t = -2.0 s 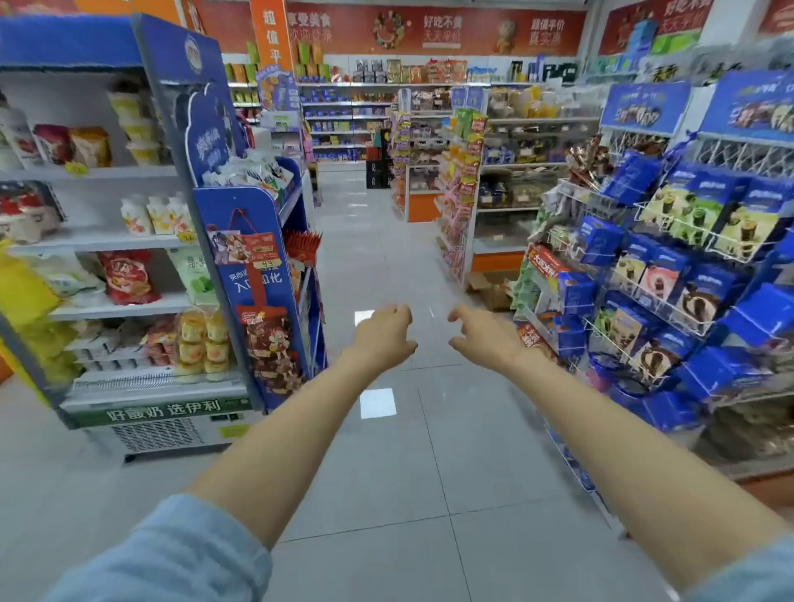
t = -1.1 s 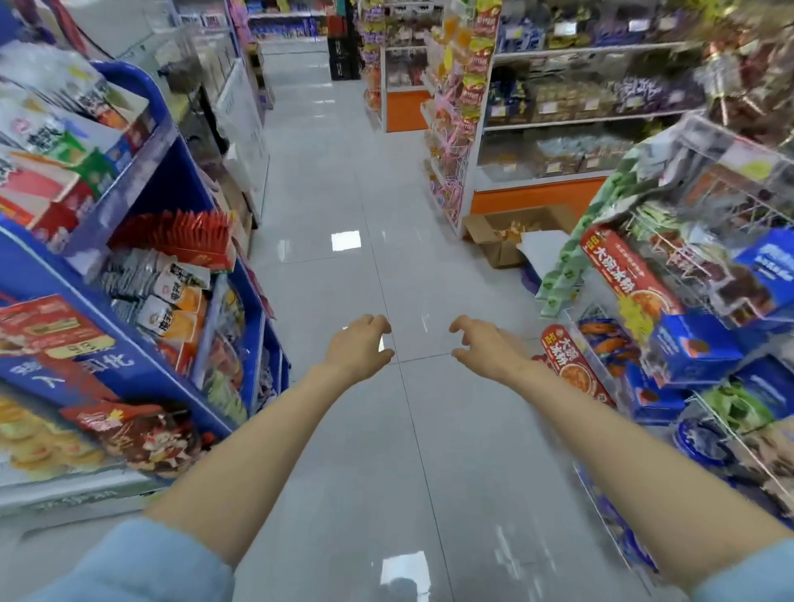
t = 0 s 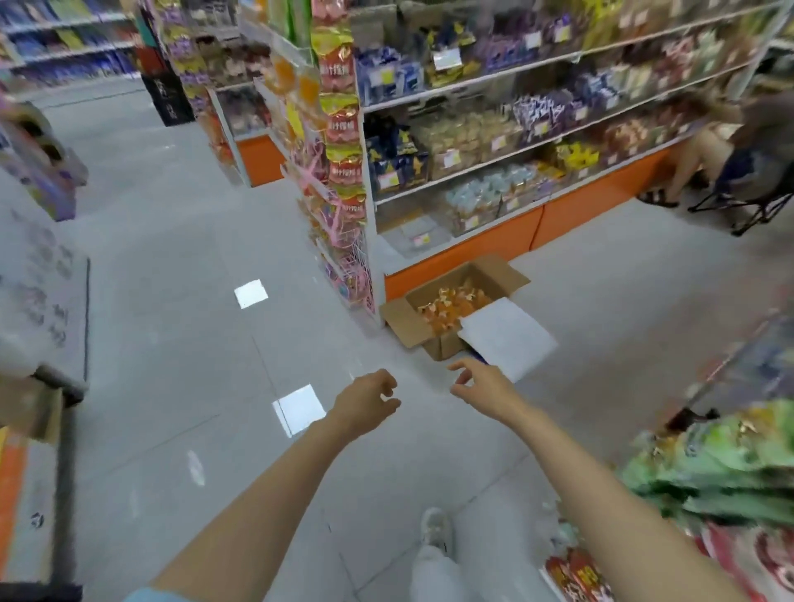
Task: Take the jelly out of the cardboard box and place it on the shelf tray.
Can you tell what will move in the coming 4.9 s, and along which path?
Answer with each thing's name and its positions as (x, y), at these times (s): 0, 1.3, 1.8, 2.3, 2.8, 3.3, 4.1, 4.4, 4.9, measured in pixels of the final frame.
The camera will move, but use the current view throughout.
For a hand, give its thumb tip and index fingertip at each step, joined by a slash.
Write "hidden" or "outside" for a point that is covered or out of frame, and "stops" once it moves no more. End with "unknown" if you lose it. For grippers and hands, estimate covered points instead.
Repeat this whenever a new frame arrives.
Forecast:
orange heart-shaped jelly cup: hidden hidden hidden hidden hidden hidden (436, 262) (436, 236) (408, 236)
orange heart-shaped jelly cup: hidden hidden hidden hidden hidden hidden (444, 257) (448, 227) (426, 223)
left hand: (398, 398)/(393, 384) (473, 197)/(471, 203) (481, 199)/(476, 200) (453, 251)/(451, 254) (441, 289)/(436, 289) (445, 305)/(440, 299) (444, 260)/(439, 256) (441, 236)/(438, 229) (414, 232)/(407, 228)
right hand: (447, 384)/(447, 369) (499, 187)/(498, 189) (499, 183)/(494, 186) (467, 233)/(463, 235) (445, 281)/(442, 283) (450, 292)/(441, 289) (448, 259)/(444, 251) (450, 232)/(449, 223) (431, 223)/(425, 219)

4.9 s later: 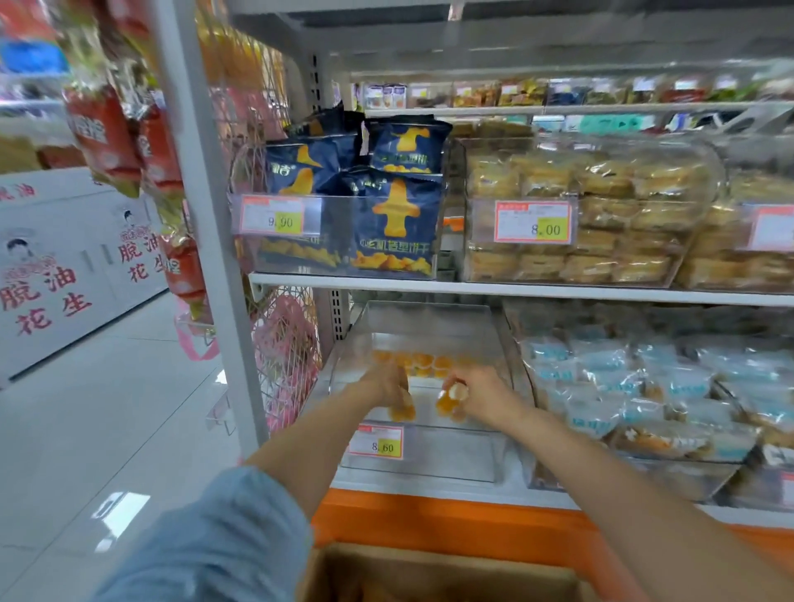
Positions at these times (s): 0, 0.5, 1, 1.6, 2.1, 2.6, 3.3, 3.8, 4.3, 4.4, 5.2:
orange heart-shaped jelly cup: (402, 408) hidden hidden (407, 426) stops
orange heart-shaped jelly cup: (452, 398) (437, 426) stops
orange heart-shaped jelly cup: hidden hidden hidden hidden hidden (433, 542) (400, 368) (402, 395) stops
orange heart-shaped jelly cup: hidden hidden hidden hidden hidden (479, 548) (439, 373) (429, 398) (434, 400) (435, 402) (440, 393)
left hand: (407, 404)/(403, 388) (403, 434)/(410, 422) outside/(419, 600) outside outside (450, 554)/(438, 513) (398, 381)/(392, 364) (397, 397)/(404, 375) (397, 401)/(398, 383) (400, 402)/(399, 385) (408, 394)/(397, 386)
right hand: (453, 406)/(445, 388) (451, 433)/(436, 424) outside outside outside (458, 583)/(462, 530) (433, 390)/(439, 360) (436, 394)/(432, 391) (443, 400)/(430, 390) (443, 402)/(433, 391) (440, 389)/(440, 384)

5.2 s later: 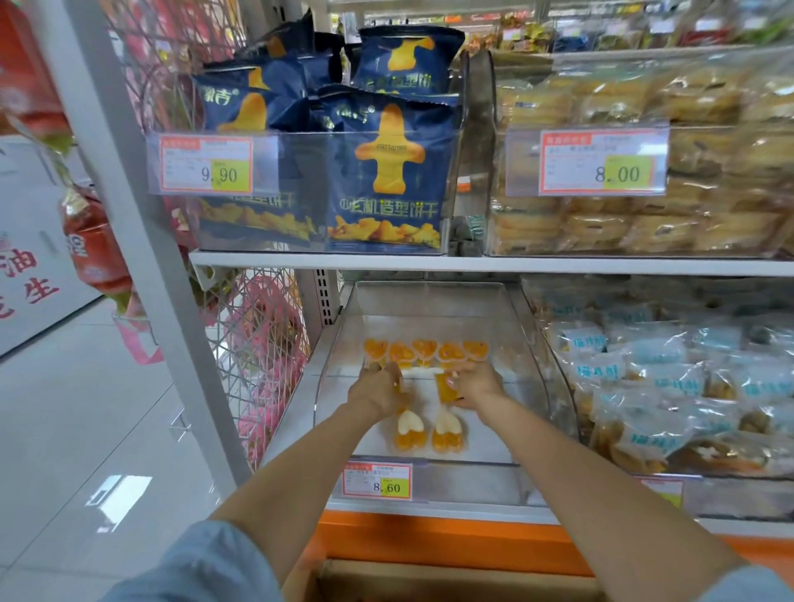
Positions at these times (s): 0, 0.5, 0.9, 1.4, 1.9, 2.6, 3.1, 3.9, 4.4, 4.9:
orange heart-shaped jelly cup: (402, 392) (406, 395) (404, 395) (405, 394) (387, 401) (373, 364) (371, 372) stops
orange heart-shaped jelly cup: (447, 387) (446, 396) (439, 393) hidden hidden hidden hidden (447, 395) (447, 389) (462, 396)
left hand: (410, 391)/(396, 380) (401, 386)/(394, 375) (376, 358)/(379, 335) (339, 397)/(328, 360) (337, 413)/(328, 364) (338, 409)/(328, 366) (339, 402)/(332, 366) (332, 394)/(332, 362) (345, 385)/(350, 358) (410, 358)/(388, 334)
right hand: (447, 383)/(447, 376) (466, 381)/(464, 387) (443, 383)/(443, 378) (400, 405)/(402, 375) (373, 421)/(386, 379) (365, 385)/(367, 338) (367, 383)/(365, 360) (435, 393)/(444, 369) (453, 407)/(447, 370) (476, 396)/(470, 385)

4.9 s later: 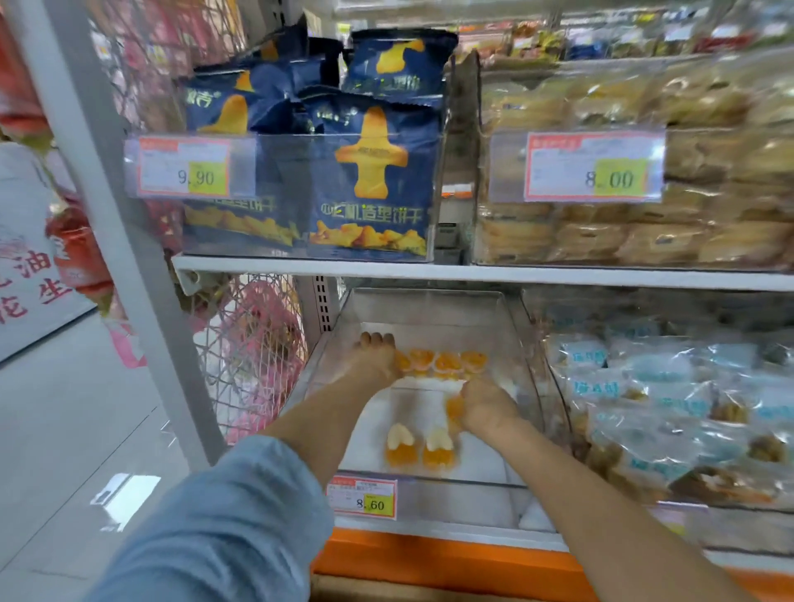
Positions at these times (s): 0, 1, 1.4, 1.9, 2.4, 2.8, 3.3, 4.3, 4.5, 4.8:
orange heart-shaped jelly cup: (401, 446) (401, 446) (401, 446) (401, 446) (404, 415) (402, 422) (391, 436) (376, 437) stops
orange heart-shaped jelly cup: (438, 448) (438, 448) (438, 448) (438, 448) (445, 416) (449, 407) (435, 429) (441, 417) (432, 383) (421, 379)
orange heart-shaped jelly cup: (455, 410) (440, 403) (397, 379) stops
left hand: (405, 368)/(384, 342) (325, 382)/(316, 349) (324, 400)/(314, 365) (388, 409)/(389, 380) (404, 421)/(396, 404) (397, 439)/(405, 398) (391, 426)/(394, 379) (329, 392)/(317, 355) (326, 398)/(321, 359) (326, 397)/(323, 359)
right hand: (472, 410)/(466, 397) (442, 413)/(446, 392) (392, 394)/(396, 356) (419, 415)/(413, 382) (431, 421)/(457, 417) (447, 415)/(444, 393) (434, 452)/(434, 396) (441, 440)/(442, 397) (426, 407)/(437, 363) (416, 406)/(423, 362)

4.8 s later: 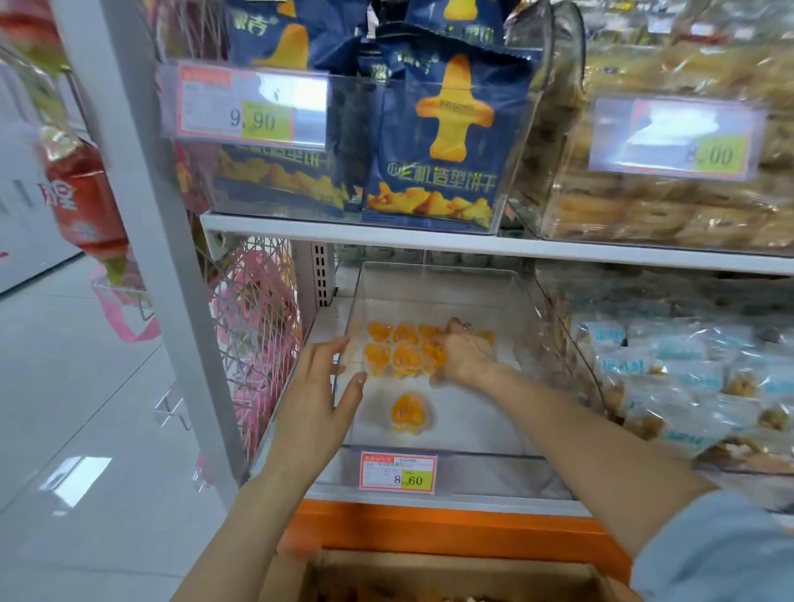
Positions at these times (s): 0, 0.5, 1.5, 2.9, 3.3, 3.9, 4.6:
orange heart-shaped jelly cup: (408, 413) (408, 413) (460, 365) stops
left hand: (363, 374)/(351, 335) (366, 370)/(351, 334) (356, 369)/(347, 335) outside outside outside outside
right hand: (429, 383)/(433, 340) (420, 372)/(421, 333) (454, 387)/(453, 348) outside outside outside outside

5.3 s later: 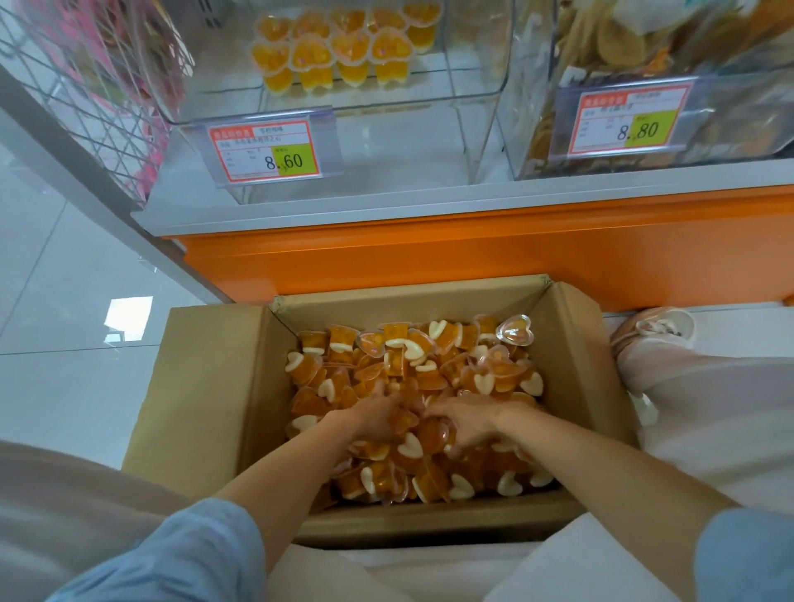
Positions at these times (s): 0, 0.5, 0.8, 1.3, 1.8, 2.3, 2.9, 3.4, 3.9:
handful of orange jelly cups: (402, 420) (383, 399) (376, 375) (388, 381) (388, 345) (327, 8) (304, 122) stops
handful of orange jelly cups: (435, 434) (431, 423) (435, 392) (442, 387) (450, 381) (464, 224) outside (394, 141) (396, 128)
orange heart-shaped jelly cup: hidden hidden hidden hidden hidden hidden hidden (327, 99) (336, 23)
left hand: (406, 434)/(410, 394) (386, 413)/(395, 375) (376, 388)/(390, 355) (388, 399)/(404, 356) (399, 360)/(416, 309) (353, 36)/outside (246, 16)/outside (206, 40)/(216, 11) outside
right hand: (448, 454)/(416, 412) (446, 450)/(415, 402) (442, 430)/(410, 378) (457, 471)/(453, 420) (456, 410)/(424, 368) (483, 278)/(419, 186) (336, 11)/outside (364, 132)/(375, 104) (338, 56)/(335, 25)

